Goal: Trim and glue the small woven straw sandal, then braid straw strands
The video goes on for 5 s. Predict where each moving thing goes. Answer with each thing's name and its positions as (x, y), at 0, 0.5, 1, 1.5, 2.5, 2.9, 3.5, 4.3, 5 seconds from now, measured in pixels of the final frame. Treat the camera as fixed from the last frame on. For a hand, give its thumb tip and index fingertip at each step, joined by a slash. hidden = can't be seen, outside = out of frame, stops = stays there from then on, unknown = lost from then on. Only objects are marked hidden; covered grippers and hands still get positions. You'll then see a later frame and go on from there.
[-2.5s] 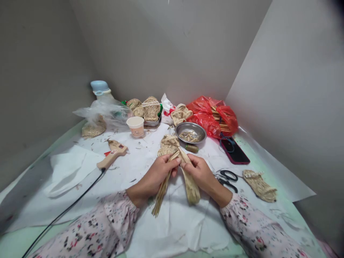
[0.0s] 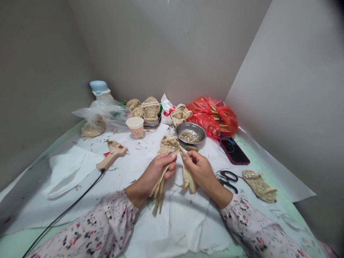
left hand: (178, 156)/(173, 164) (173, 154)/(169, 162) (181, 162)/(179, 162) (184, 161)/(178, 169) (182, 160)/(180, 164) (179, 158)/(176, 164) (176, 159)/(171, 166) (181, 159)/(178, 161) (182, 159)/(177, 166)

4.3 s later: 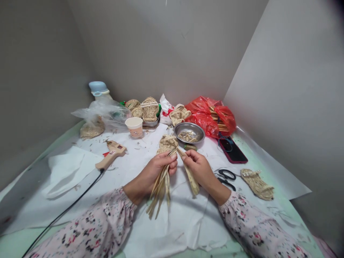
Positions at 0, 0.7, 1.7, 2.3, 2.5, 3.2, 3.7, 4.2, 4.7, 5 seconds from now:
left hand: (179, 158)/(176, 160) (181, 158)/(176, 165) (181, 160)/(176, 172) (182, 160)/(178, 170) (181, 160)/(180, 163) (179, 159)/(178, 163) (181, 160)/(181, 160) (179, 160)/(179, 163) (180, 159)/(178, 161) (178, 159)/(175, 162)
right hand: (182, 158)/(184, 161) (181, 161)/(181, 166) (180, 165)/(180, 168) (180, 166)/(179, 168) (180, 163)/(181, 166) (181, 162)/(181, 165) (181, 157)/(183, 162) stops

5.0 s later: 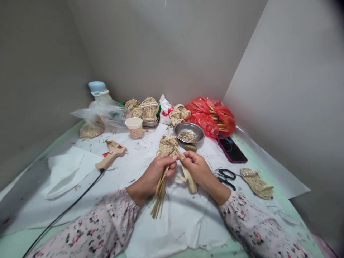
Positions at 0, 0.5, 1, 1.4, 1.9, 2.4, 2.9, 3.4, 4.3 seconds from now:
left hand: (179, 159)/(175, 162) (178, 159)/(176, 163) (182, 160)/(179, 165) (182, 160)/(179, 166) (182, 160)/(177, 169) (182, 161)/(177, 170) (181, 160)/(179, 164) stops
right hand: (181, 158)/(181, 161) (186, 159)/(186, 163) (182, 164)/(182, 166) (183, 164)/(183, 166) (181, 165)/(182, 167) (181, 166)/(180, 168) (182, 163)/(181, 166) (182, 161)/(183, 163) (182, 155)/(182, 159)

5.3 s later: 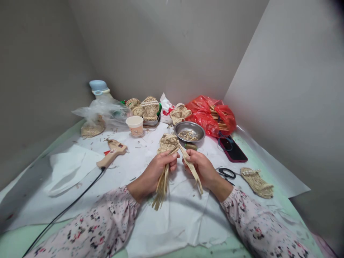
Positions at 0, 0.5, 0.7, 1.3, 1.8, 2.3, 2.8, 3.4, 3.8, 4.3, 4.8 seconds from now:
left hand: (180, 156)/(179, 159) (182, 158)/(178, 164) (181, 159)/(177, 165) (181, 158)/(177, 166) (182, 160)/(176, 171) (182, 159)/(180, 166) (179, 158)/(178, 163) (179, 156)/(176, 157) (179, 158)/(176, 159) (179, 158)/(180, 159) (177, 160)/(180, 162)
right hand: (185, 159)/(185, 160) (182, 158)/(181, 160) (182, 159)/(183, 161) (182, 161)/(181, 163) (181, 164)/(181, 166) (182, 163)/(181, 164) (183, 160)/(184, 160) (182, 158)/(184, 159) (184, 159)/(187, 159) (190, 157)/(194, 160) (190, 158)/(193, 163)

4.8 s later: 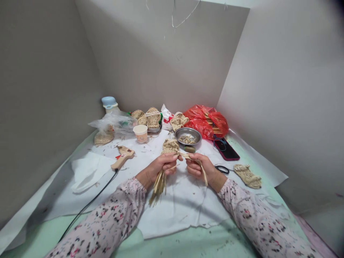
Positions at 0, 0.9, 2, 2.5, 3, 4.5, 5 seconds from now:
right hand: (189, 156)/(191, 160) (182, 159)/(185, 161) (183, 161)/(183, 161) (183, 162)/(184, 164) (183, 164)/(184, 165) (182, 163)/(182, 164) (181, 159)/(182, 161)

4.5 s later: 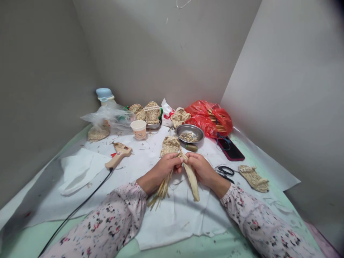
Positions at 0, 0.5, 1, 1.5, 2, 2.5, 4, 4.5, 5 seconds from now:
left hand: (186, 159)/(181, 165) (182, 157)/(181, 158) (183, 156)/(183, 157) (182, 155)/(182, 157) (182, 155)/(184, 159) (181, 155)/(181, 159) (186, 157)/(184, 163) (187, 158)/(183, 166) (186, 159)/(179, 170)
right hand: (184, 162)/(183, 164) (183, 159)/(184, 161) (183, 158)/(184, 160) (183, 156)/(183, 159) (183, 154)/(184, 157) (184, 155)/(184, 159) (184, 160)/(184, 161) stops

